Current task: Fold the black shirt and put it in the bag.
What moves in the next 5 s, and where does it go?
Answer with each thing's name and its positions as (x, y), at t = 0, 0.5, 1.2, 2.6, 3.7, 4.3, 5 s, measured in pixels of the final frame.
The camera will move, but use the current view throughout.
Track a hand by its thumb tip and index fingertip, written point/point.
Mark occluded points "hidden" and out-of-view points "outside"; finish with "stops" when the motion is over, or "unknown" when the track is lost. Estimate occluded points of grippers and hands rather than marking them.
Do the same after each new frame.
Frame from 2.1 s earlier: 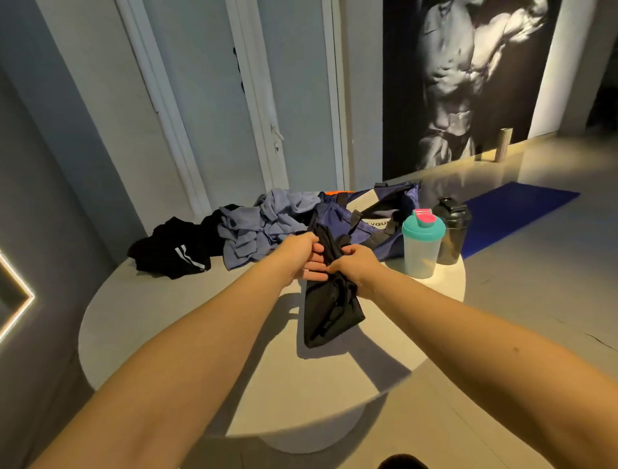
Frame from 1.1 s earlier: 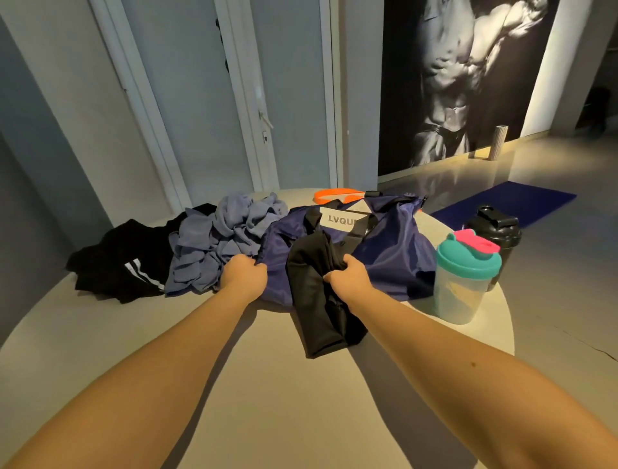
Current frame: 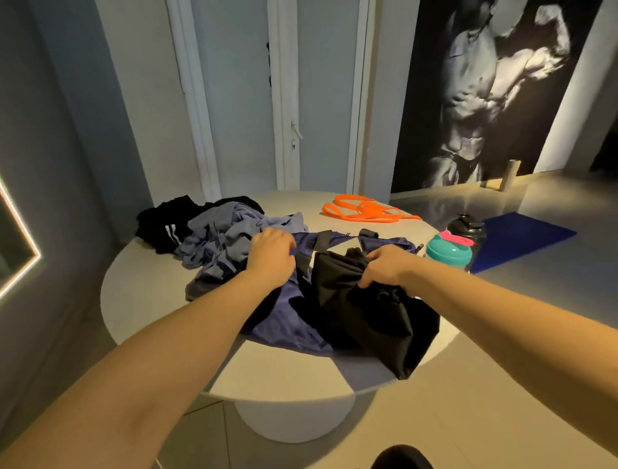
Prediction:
black shirt: (375, 309) (406, 269) (333, 228) (331, 252) (307, 290) (326, 265) (326, 265)
navy duffel bag: (304, 295) (325, 309) (315, 321) (322, 311) (323, 322) (327, 313) (334, 279)
left hand: (289, 253)/(291, 245) (312, 279)/(309, 258) (304, 355)/(304, 334) (299, 211)/(290, 222) (296, 293)/(283, 296) (271, 290)/(254, 261) (296, 295)/(278, 266)
right hand: (358, 283)/(361, 262) (386, 250)/(387, 239) (331, 210)/(328, 207) (340, 265)/(338, 269) (306, 292)/(304, 295) (361, 270)/(369, 244) (333, 289)/(352, 249)

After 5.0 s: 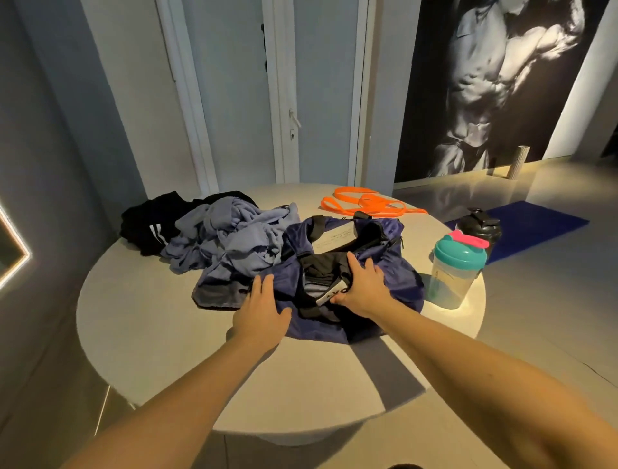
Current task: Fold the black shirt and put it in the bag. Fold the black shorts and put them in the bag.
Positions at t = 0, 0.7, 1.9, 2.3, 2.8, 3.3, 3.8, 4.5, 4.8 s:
navy duffel bag: (333, 280) (360, 248) stops
black shorts with white stripes: (159, 214) (159, 214) (153, 210) (115, 158) (118, 208) (66, 219) (124, 205) (179, 271) (140, 238)
left hand: (289, 305)/(268, 272) (319, 282)/(317, 259) (135, 207)/(137, 204) (58, 54)/(62, 52) outside outside outside (19, 50)/(42, 45) outside
right hand: (330, 297)/(351, 251) (370, 248)/(381, 209) (155, 182)/(154, 187) (141, 96)/(140, 82) outside/(153, 26) (168, 125)/(179, 144) outside (264, 138)/(254, 142) (278, 100)/(279, 126)

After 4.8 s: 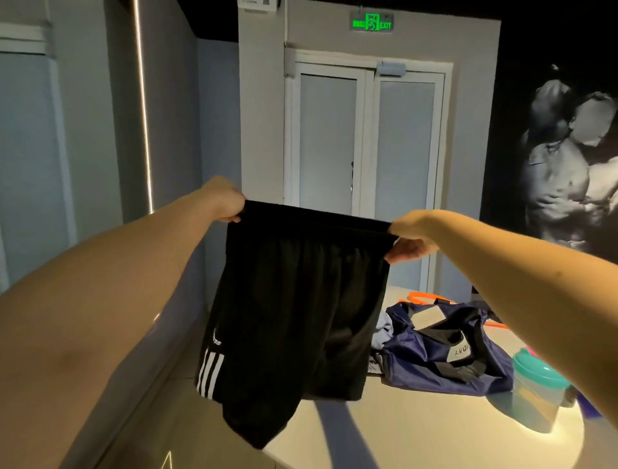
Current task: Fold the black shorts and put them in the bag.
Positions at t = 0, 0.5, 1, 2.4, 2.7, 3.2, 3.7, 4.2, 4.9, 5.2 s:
black shorts with white stripes: (299, 309) (296, 328) (313, 320) (274, 317) (308, 294) (336, 297) (335, 332) (337, 318) (330, 340) (335, 370)
left hand: (236, 208)/(242, 209) (253, 225)/(262, 228) (230, 219)/(228, 224) (274, 161)/(271, 156) (237, 159)/(234, 157) (247, 196)/(248, 180) (276, 188)/(259, 181) (297, 190)/(282, 180) (280, 200)/(277, 216) (287, 233)/(281, 239)
right hand: (387, 239)/(386, 252) (341, 253)/(337, 253) (383, 212)/(380, 224) (321, 285)/(317, 282) (392, 226)/(386, 240) (402, 178)/(407, 178) (428, 191)/(427, 190) (451, 191)/(434, 193) (428, 208)/(417, 216) (405, 229)/(405, 235)

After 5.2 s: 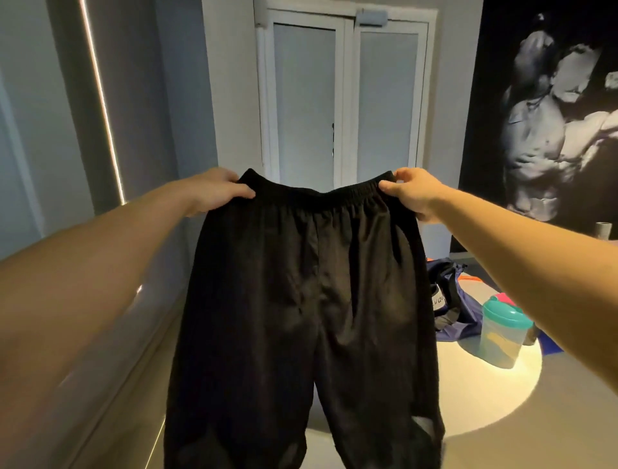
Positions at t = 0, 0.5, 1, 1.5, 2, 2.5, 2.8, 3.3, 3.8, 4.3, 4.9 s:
black shorts with white stripes: (311, 324) (330, 345) (347, 349) (332, 338) (330, 339) (325, 326) (294, 334) (282, 353) (279, 346) (290, 371) (299, 373)
left hand: (256, 191)/(250, 198) (296, 262)/(288, 257) (321, 290)/(318, 276) (443, 389)/(420, 372) (418, 355)/(410, 358) (338, 309)/(343, 315) (239, 325)/(252, 322) (224, 362)/(216, 350) (212, 396)/(232, 359) (227, 430)/(236, 414) (246, 370)/(249, 364)
right hand: (379, 181)/(380, 188) (365, 258)/(373, 264) (367, 270)/(370, 272) (371, 281)/(374, 278) (375, 284)/(375, 283) (360, 259)/(360, 263) (320, 253)/(320, 255) (280, 295)/(275, 296) (288, 408)/(294, 380) (329, 442)/(322, 428) (343, 364)/(351, 370)

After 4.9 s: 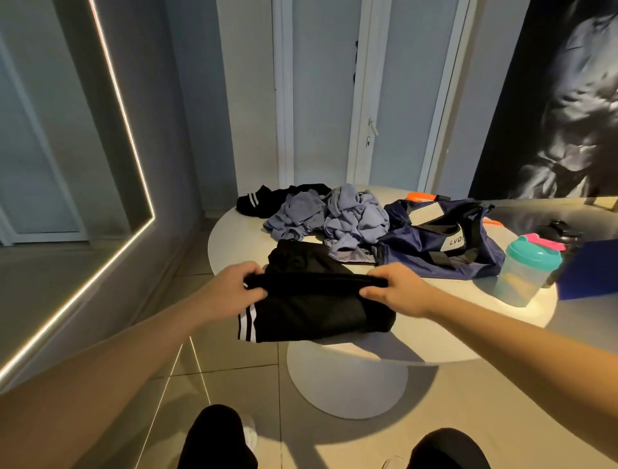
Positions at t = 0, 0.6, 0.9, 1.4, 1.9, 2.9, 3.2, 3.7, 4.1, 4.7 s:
black shorts with white stripes: (317, 298) (309, 281) (307, 278) (309, 281) (311, 279) (316, 297) (317, 292) (319, 296) (329, 302) (353, 314)
left hand: (264, 292)/(267, 287) (273, 252)/(267, 245) (293, 269)/(293, 262) (296, 292)/(288, 270) (362, 320)/(346, 295) (287, 298)/(288, 314) (286, 275)/(279, 280) (291, 294)/(288, 274) (311, 314)/(300, 301) (335, 285)/(340, 295)
right hand: (362, 292)/(370, 298) (343, 257)/(346, 255) (314, 277)/(314, 260) (319, 286)/(323, 274) (365, 285)/(371, 287) (351, 346)/(355, 322) (341, 277)/(352, 288) (337, 282)/(360, 283) (357, 270)/(358, 268) (333, 294)/(342, 296)

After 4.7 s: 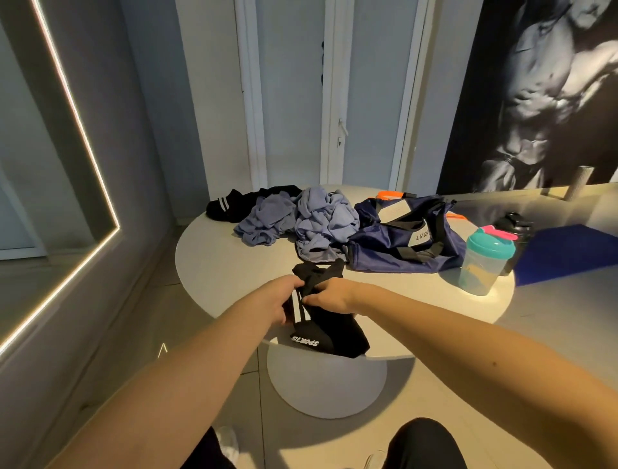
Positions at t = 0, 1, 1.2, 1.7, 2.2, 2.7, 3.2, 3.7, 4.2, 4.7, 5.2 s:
navy duffel bag: (406, 235) (382, 242) (390, 242) (391, 250) (375, 274) (376, 276) (371, 284) (372, 277) (367, 281) (368, 274) (372, 271)
black shorts with white stripes: (323, 314) (409, 221) (401, 233) (376, 253) (390, 215) (371, 216) (376, 229) (373, 214) (360, 226) (354, 232) (365, 238)
left hand: (304, 286)/(309, 296) (365, 222)/(363, 227) (372, 234)/(362, 235) (334, 251)/(332, 249) (342, 239)/(344, 237) (358, 256)/(358, 259) (348, 240)/(346, 231) (342, 195)/(336, 205) (341, 218)/(339, 209) (345, 205)/(342, 204) (359, 245)/(355, 243)
right hand: (302, 296)/(313, 297) (417, 217)/(415, 203) (405, 228)/(411, 214) (379, 248)/(385, 238) (388, 203)/(393, 196) (381, 222)/(380, 209) (391, 236)/(389, 223) (390, 227)/(383, 223) (378, 241)/(374, 239) (367, 244)/(362, 240) (378, 238)/(370, 233)

